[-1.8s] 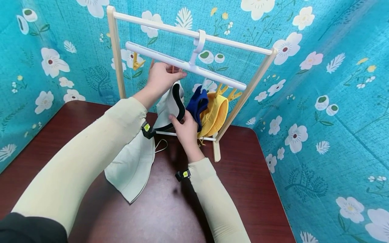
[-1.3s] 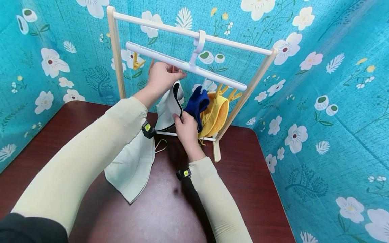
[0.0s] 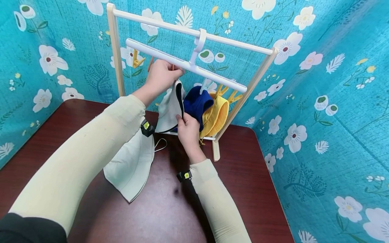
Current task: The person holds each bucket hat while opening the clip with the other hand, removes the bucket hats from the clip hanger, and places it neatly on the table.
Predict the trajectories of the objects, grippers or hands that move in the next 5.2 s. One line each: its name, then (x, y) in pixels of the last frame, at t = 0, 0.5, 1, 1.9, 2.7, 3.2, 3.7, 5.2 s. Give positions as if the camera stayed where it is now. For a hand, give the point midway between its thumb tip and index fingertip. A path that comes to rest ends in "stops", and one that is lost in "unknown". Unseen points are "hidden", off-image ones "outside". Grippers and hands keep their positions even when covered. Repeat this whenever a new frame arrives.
pale green bucket hat with smile logo: (170, 109) (170, 110) (172, 111) (174, 111) (178, 111) stops
left hand: (183, 74) (184, 74) (184, 73) (185, 72) (182, 72) (182, 73) (176, 76) (157, 103)
right hand: (179, 118) (182, 121) (184, 123) (187, 125) (189, 124) (190, 123) (191, 124) (194, 127)

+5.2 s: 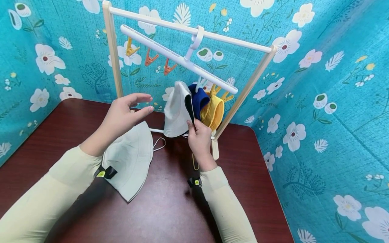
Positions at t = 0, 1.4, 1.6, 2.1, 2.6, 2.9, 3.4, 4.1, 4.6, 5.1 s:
pale green bucket hat with smile logo: (179, 111) (177, 112) (177, 112) (176, 112) (173, 112) (168, 112) (160, 121) (153, 143) (152, 148) (151, 153)
left hand: (155, 102) (155, 138) (158, 141) (156, 141) (149, 135) (145, 132) (138, 128) stops
right hand: (193, 126) (191, 124) (191, 124) (190, 122) (189, 122) (189, 125) (186, 129) (178, 138) (175, 145) (173, 153)

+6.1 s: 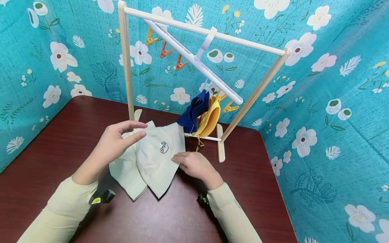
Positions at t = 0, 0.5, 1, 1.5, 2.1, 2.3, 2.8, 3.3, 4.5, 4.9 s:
left hand: (148, 130) (148, 130) (148, 130) (149, 131) (156, 135) (160, 137) (171, 134) (182, 119) (208, 79) (214, 80)
right hand: (178, 161) (180, 164) (181, 166) (184, 162) (192, 147) (195, 143) (200, 137) (205, 134) (203, 127) (203, 128)

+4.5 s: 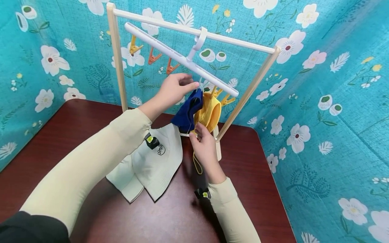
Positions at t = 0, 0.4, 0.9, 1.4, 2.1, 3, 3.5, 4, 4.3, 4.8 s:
left hand: (200, 79) (206, 80) (211, 84) stops
right hand: (197, 127) (197, 128) (197, 127) (197, 126) (193, 122) (193, 120) (197, 124) stops

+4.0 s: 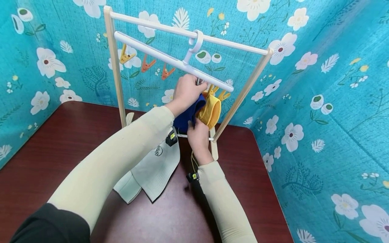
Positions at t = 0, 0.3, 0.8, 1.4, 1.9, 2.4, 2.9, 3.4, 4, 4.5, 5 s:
blue bucket hat: (188, 116) (188, 116) (188, 116) (189, 116) (190, 116) (191, 117) (192, 117) (193, 117) (196, 117) (198, 117) (199, 116)
right hand: (193, 123) (194, 124) (196, 125) (199, 125) (200, 127) (202, 129) (204, 131) (206, 132) (209, 132) stops

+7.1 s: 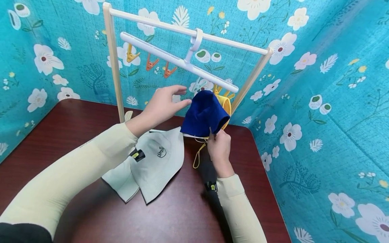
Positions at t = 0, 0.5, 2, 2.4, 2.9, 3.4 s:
blue bucket hat: (204, 115) (204, 117) (201, 123) (200, 126) (199, 128) (198, 129)
left hand: (192, 95) (182, 102) (156, 138) (158, 146) (159, 152) (160, 153)
right hand: (215, 134) (217, 136) (219, 143) (216, 140) stops

